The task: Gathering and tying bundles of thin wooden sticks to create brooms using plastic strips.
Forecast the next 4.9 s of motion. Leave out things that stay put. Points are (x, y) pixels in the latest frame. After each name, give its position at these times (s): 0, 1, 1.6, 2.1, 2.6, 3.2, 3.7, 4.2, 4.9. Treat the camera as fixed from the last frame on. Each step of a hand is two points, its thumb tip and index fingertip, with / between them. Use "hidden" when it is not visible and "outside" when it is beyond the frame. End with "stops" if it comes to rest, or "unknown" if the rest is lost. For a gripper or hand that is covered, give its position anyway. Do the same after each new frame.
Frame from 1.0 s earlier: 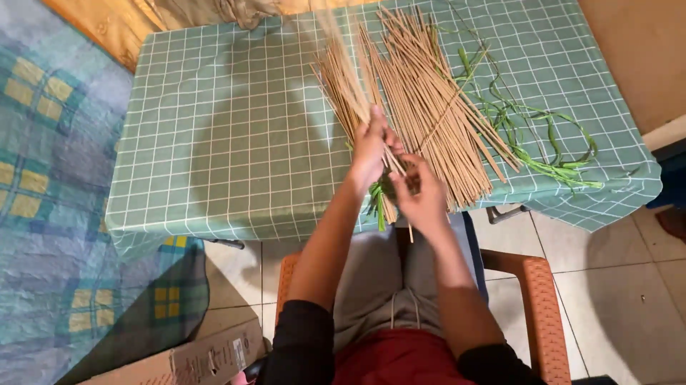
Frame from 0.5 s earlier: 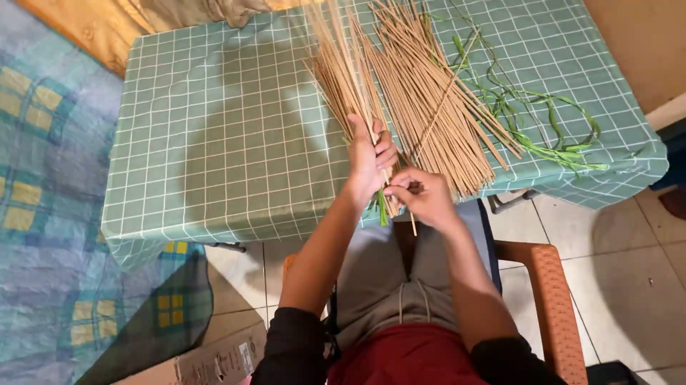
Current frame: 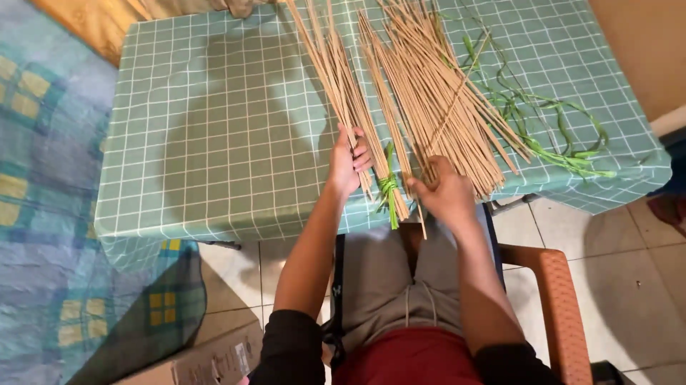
untied bunch of thin wooden sticks: (334, 96) (350, 88) (345, 94) (341, 102) (350, 95) (335, 101) (333, 100) (351, 97) (335, 98)
left hand: (337, 123)/(361, 134) (370, 128)/(378, 135) (364, 132)/(369, 138) (356, 130)/(364, 138) (363, 124)/(377, 133) (350, 123)/(362, 138) (349, 123)/(364, 136) (374, 129)/(375, 139) (344, 125)/(363, 136)
right hand: (411, 188)/(424, 165) (391, 172)/(394, 164) (405, 215)/(434, 227) (428, 203)/(435, 208) (380, 188)/(383, 188) (419, 203)/(440, 208) (442, 198)/(443, 206) (375, 200)/(378, 200) (412, 183)/(419, 182)

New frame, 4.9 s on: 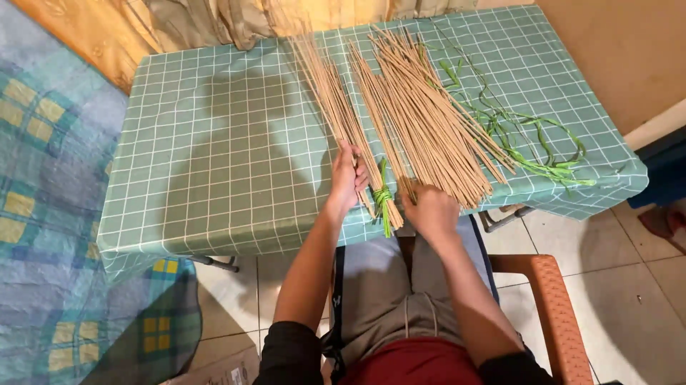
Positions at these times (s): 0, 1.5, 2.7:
untied bunch of thin wooden sticks: (331, 118) (350, 124) (348, 114)
left hand: (340, 142)/(358, 152) (372, 138)/(375, 163) (357, 147)/(380, 162)
right hand: (405, 194)/(412, 194) (378, 191)/(376, 188) (388, 222)/(394, 201)

